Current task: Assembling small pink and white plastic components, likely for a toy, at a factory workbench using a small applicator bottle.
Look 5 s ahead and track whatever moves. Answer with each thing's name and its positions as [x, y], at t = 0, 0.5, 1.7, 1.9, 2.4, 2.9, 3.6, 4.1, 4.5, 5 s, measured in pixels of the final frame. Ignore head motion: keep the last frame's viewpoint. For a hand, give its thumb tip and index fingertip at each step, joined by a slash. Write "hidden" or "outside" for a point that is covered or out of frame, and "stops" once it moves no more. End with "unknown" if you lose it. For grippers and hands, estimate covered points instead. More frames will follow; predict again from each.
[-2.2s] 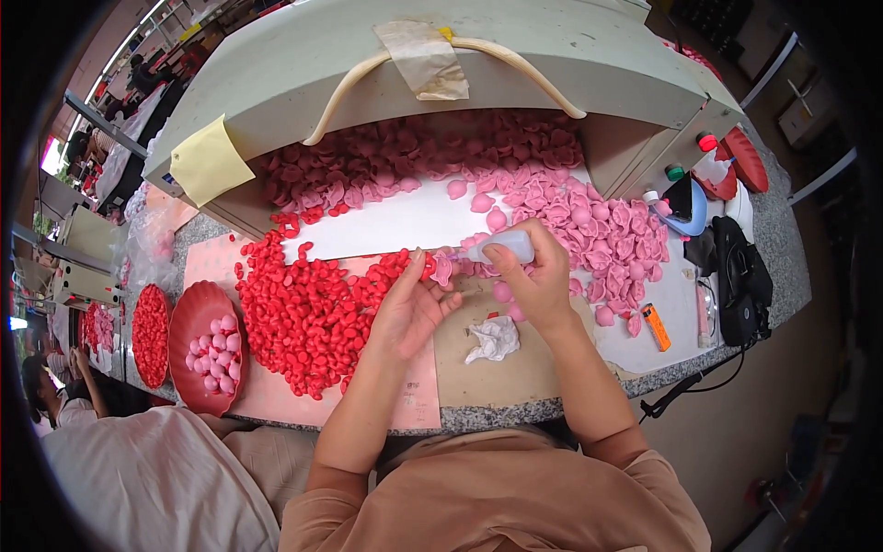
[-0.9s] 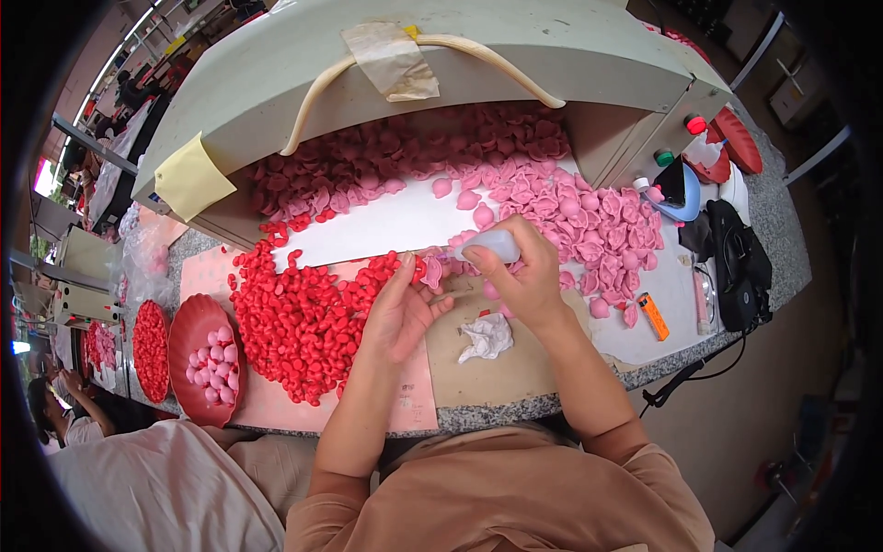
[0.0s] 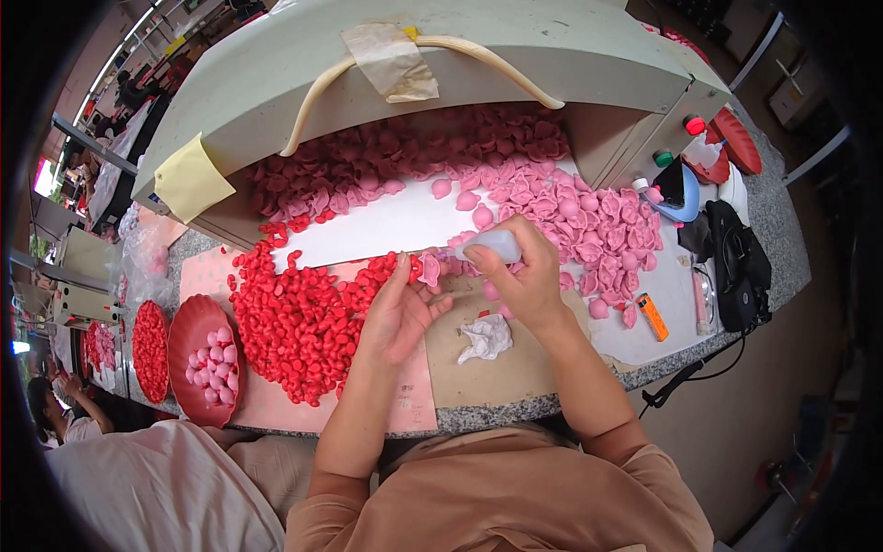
pink plastic shell with red piece: [425, 269] [424, 266] [429, 253] [426, 252] [422, 248] stops
left hand: [401, 257]/[428, 255] [400, 257]/[427, 251] [411, 264]/[418, 234] [410, 264]/[417, 233] stops

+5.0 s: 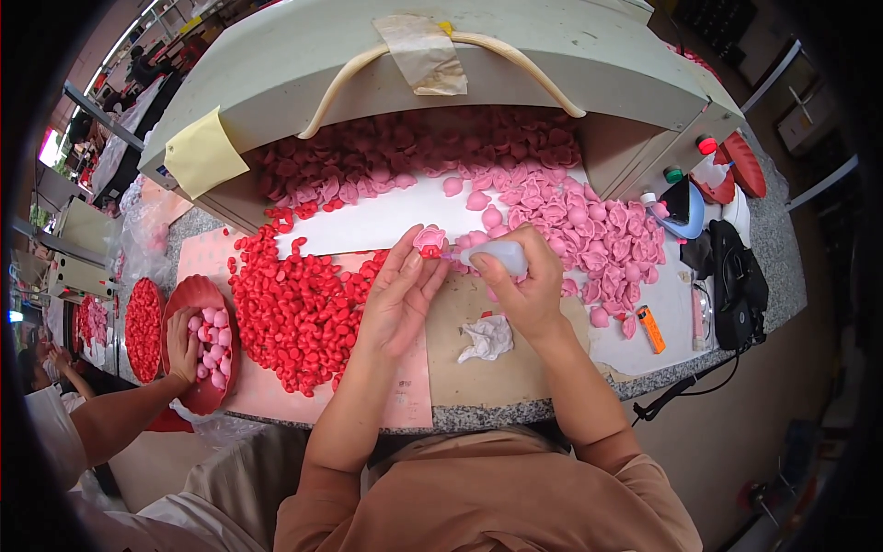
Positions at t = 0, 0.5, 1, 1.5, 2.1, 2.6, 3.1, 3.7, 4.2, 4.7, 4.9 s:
translucent glue applicator bottle: [497, 258] [533, 225] [525, 228] [534, 231] [521, 246] [503, 259] [491, 259] [462, 280] [505, 252] [500, 252] [467, 270]
pink plastic shell with red piece: [429, 241] [421, 237] [382, 240] [374, 245] [351, 242] [344, 239] [262, 269] stops
pink plastic half shell: hidden hidden hidden hidden hidden hidden [439, 265] [388, 304] [388, 304] hidden hidden
left hand: [414, 255]/[420, 228] [400, 249]/[415, 226] [354, 244]/[383, 216] [344, 246]/[373, 216] [321, 247]/[351, 228] [339, 262]/[351, 242] [326, 272]/[370, 223] [359, 308]/[381, 290] [330, 331]/[342, 326] [333, 192]/[324, 180] [332, 185]/[322, 178]
right hand: [477, 259]/[495, 252] [534, 221]/[532, 222] [509, 241]/[526, 217] [508, 238]/[528, 215] [496, 252]/[502, 237] [486, 278]/[487, 252] [447, 276]/[438, 247] [422, 292]/[418, 277] [490, 228]/[467, 228] [465, 245]/[459, 243] [433, 272]/[430, 263]

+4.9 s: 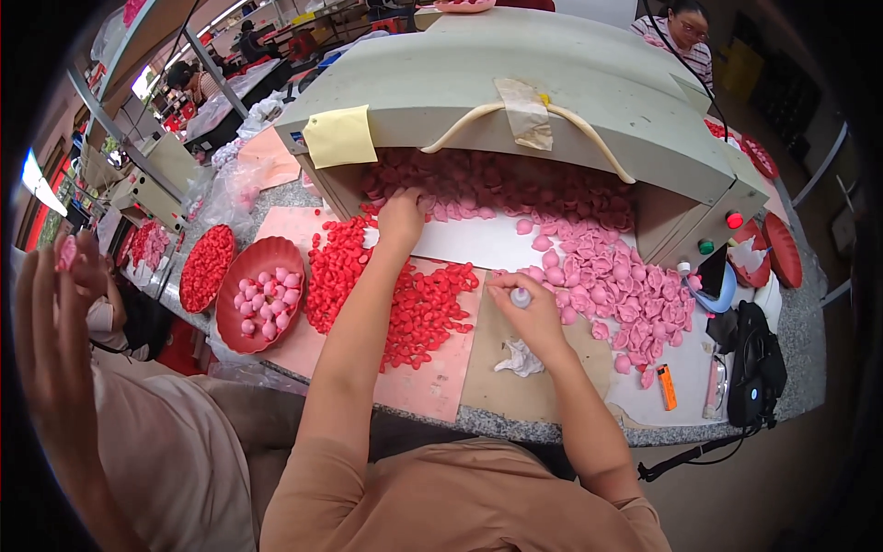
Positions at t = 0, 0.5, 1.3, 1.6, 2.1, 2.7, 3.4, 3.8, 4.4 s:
translucent glue applicator bottle: [521, 297] [509, 279] [535, 287] [547, 287] [549, 284] [538, 290] [535, 291] [530, 295] [524, 296]
pink plastic half shell: hidden hidden hidden [472, 302] [491, 273] [481, 279] [494, 280] stops
small red plastic piece: hidden hidden [497, 279] [515, 277] [518, 275] [504, 281] stops
left hand: [425, 201]/[417, 194] [440, 244]/[444, 238] [495, 283]/[507, 276] [475, 276]/[496, 263] [477, 273]/[491, 260] [477, 280]/[474, 250] [489, 281]/[491, 271] [486, 284]/[492, 275] [486, 285]/[496, 277]
right hand: [494, 291]/[493, 284] [497, 278]/[500, 269] [506, 287]/[507, 270] [514, 286]/[512, 270] [521, 279]/[514, 266] [508, 285]/[504, 272] [507, 284]/[504, 273] [503, 291]/[495, 282] [500, 289]/[492, 280]

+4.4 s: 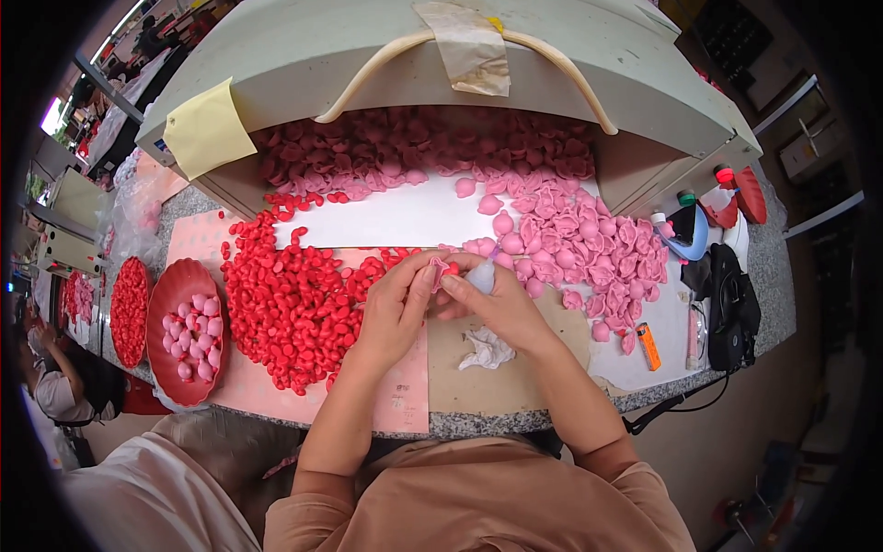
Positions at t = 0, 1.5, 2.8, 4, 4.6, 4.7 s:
translucent glue applicator bottle: [480, 279] [478, 272] [517, 246] [518, 258] stops
pink plastic half shell: [437, 272] [438, 274] [418, 257] [445, 271] stops
small red plastic piece: [450, 269] [450, 270] [404, 265] [429, 270] stops
left hand: [431, 275]/[440, 260] [425, 269]/[445, 261] [381, 251]/[413, 232] [415, 259]/[437, 252] stops
right hand: [449, 277]/[436, 264] [445, 277]/[439, 278] [511, 255]/[513, 245] [501, 257]/[513, 254] stops

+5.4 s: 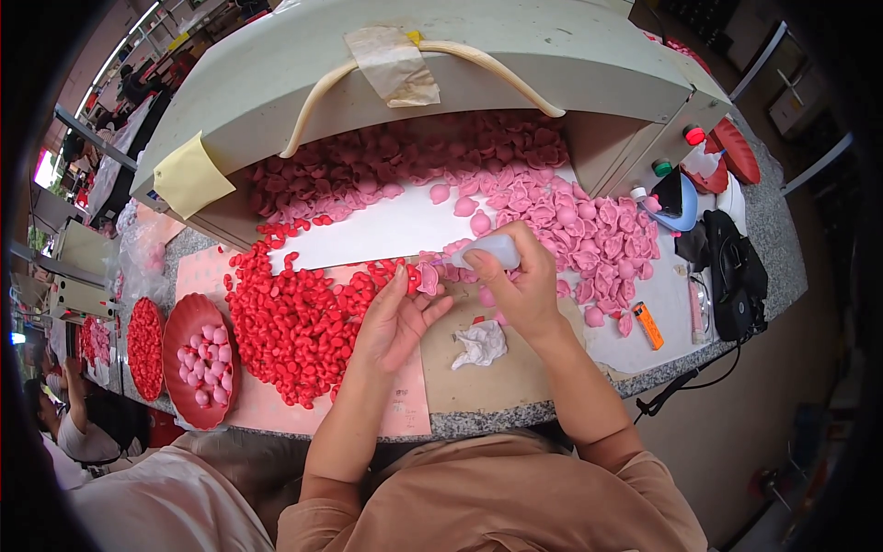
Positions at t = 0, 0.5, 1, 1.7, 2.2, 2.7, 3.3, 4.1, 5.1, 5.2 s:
translucent glue applicator bottle: [490, 253] [491, 253] [486, 257] [487, 259] [489, 256] [491, 256] [488, 259] [483, 263] [491, 254] [508, 244]
pink plastic half shell: [428, 279] [427, 278] [425, 275] [423, 262] [419, 258] [416, 257] [416, 256] [414, 255] [414, 252] [414, 246]
small red plastic piece: [413, 277] [412, 278] [409, 278] [417, 274] [418, 272] [418, 269] [418, 268] [419, 268] [416, 264] [417, 259]
left hand: [398, 269]/[422, 263] [395, 269]/[421, 262] [395, 270]/[419, 257] [401, 273]/[412, 245] [401, 274]/[408, 242] [400, 273]/[408, 241] [402, 274]/[404, 241] [400, 273]/[404, 239] [329, 297]/[339, 258] [393, 266]/[404, 238]

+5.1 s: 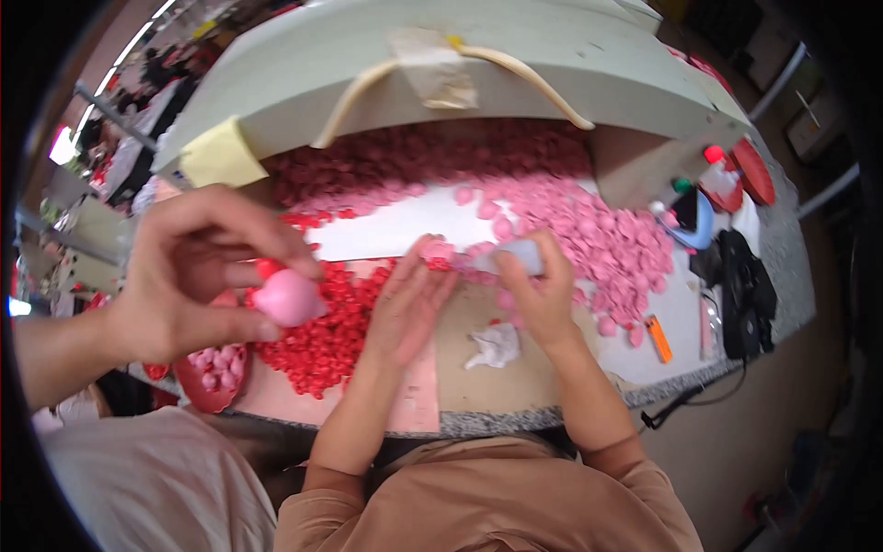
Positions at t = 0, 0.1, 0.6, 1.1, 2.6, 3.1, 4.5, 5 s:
translucent glue applicator bottle: [513, 258] [530, 249] [497, 263] [453, 254] [472, 272] [482, 263] [540, 259] [584, 315]
pink plastic half shell: [437, 251] [436, 245] [344, 250] [252, 294] [408, 246] [407, 252] [356, 251] [401, 256]
small red plastic piece: [439, 264] [437, 259] [339, 262] [245, 307] [395, 256] [393, 265] [344, 262] [388, 265]
pink plastic half shell: hidden hidden hidden hidden hidden hidden [518, 318] [545, 301]
left hand: [349, 291]/[361, 252] [413, 263]/[425, 237] [317, 269]/[338, 244] [234, 316]/[247, 288] [381, 260]/[407, 241] [377, 267]/[403, 241] [325, 263]/[350, 230] [363, 263]/[395, 238]
right hand: [496, 256]/[509, 254] [520, 248]/[528, 247] [470, 273]/[480, 257] [426, 264]/[431, 255] [445, 271]/[446, 259] [450, 263]/[441, 246] [511, 274]/[511, 262] [541, 321]/[539, 301]

